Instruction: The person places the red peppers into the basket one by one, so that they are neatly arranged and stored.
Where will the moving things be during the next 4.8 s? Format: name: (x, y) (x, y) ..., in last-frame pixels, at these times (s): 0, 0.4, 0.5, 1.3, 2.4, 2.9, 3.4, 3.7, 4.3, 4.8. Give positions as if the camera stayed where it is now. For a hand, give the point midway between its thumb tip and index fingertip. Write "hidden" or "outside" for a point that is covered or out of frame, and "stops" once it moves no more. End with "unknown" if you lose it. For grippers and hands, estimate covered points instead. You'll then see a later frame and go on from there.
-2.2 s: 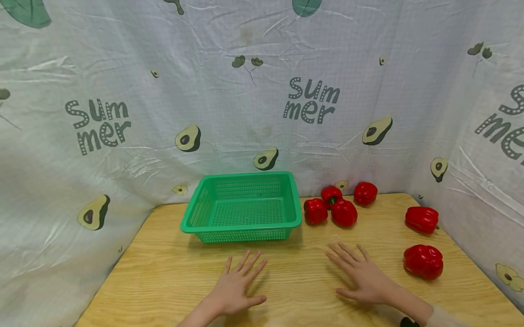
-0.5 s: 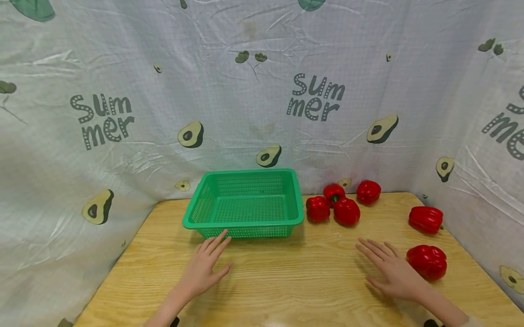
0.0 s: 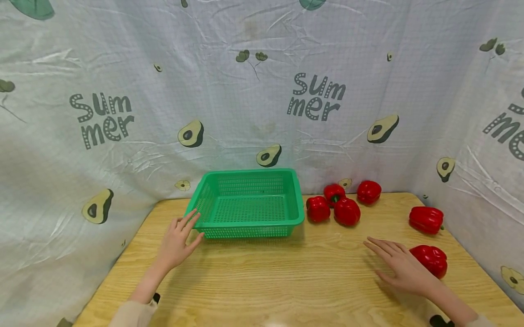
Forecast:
red bell pepper: (429, 262) (429, 262) (429, 262) (429, 262) (424, 262) (421, 260) (414, 257) (413, 256) (402, 252) (389, 248)
right hand: (364, 258) (372, 255) (374, 255) (390, 254) (407, 261) (408, 262) (398, 258) (399, 257) (385, 255) (379, 249)

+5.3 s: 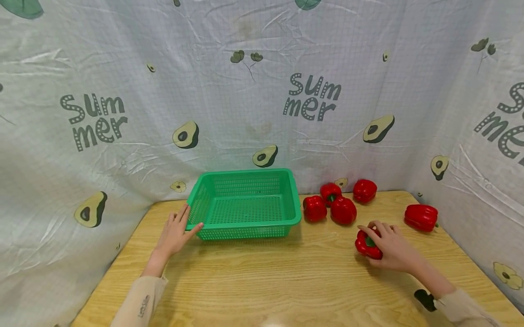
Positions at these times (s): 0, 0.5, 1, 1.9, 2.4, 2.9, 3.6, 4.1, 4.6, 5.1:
red bell pepper: (371, 243) (357, 237) (344, 228) (321, 207) (312, 196) (300, 188) (286, 183) (279, 185) (277, 191) (275, 192)
right hand: (358, 243) (346, 238) (333, 231) (312, 208) (303, 195) (289, 186) (276, 181) (270, 183) (266, 194) (266, 196)

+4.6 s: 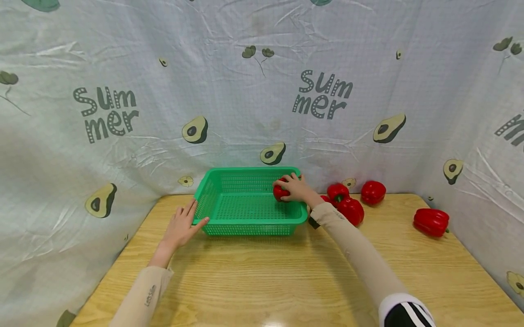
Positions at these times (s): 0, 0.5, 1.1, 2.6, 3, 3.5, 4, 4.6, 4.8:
right hand: (273, 192) (273, 194) (273, 193) (271, 190) (272, 186) (280, 184) (293, 190) (313, 198) (313, 204)

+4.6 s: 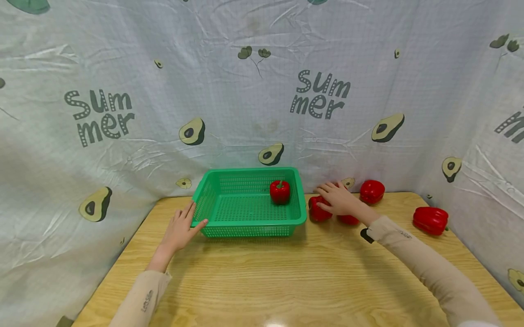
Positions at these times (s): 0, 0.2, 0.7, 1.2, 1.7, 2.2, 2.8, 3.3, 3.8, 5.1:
red bell pepper: (320, 209) (320, 209) (320, 211) (322, 213) (326, 217) (328, 219) (327, 218) (327, 216) (327, 213) (309, 190)
right hand: (312, 199) (312, 205) (313, 211) (317, 216) (321, 221) (317, 223) (322, 221) (324, 220) (321, 215) (300, 192)

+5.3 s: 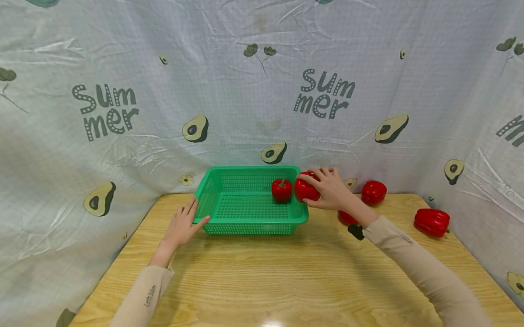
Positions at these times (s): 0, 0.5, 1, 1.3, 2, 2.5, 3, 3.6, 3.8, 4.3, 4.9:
red bell pepper: (309, 186) (294, 186) (285, 189) (284, 193) (284, 199) stops
right hand: (297, 188) (285, 187) (274, 192) (273, 196) (275, 201) (274, 204) (275, 204) (274, 204) (275, 205) (279, 204) (297, 203)

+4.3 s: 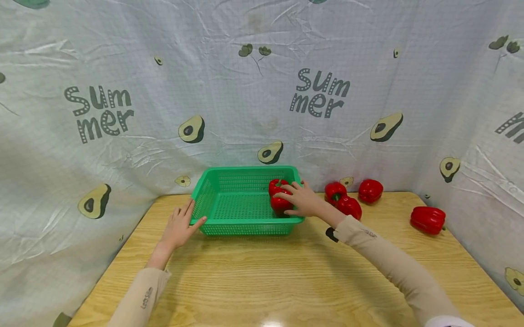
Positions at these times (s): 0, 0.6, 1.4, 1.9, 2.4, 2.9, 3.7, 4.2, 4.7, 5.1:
red bell pepper: (349, 209) (349, 209) (349, 209) (347, 210) (347, 210) (346, 210) (348, 212) (347, 211) (343, 205) (334, 199)
right hand: (276, 204) (294, 203) (334, 203) (345, 207) (344, 211) (340, 211) (343, 214) (339, 213) (333, 207) (323, 199)

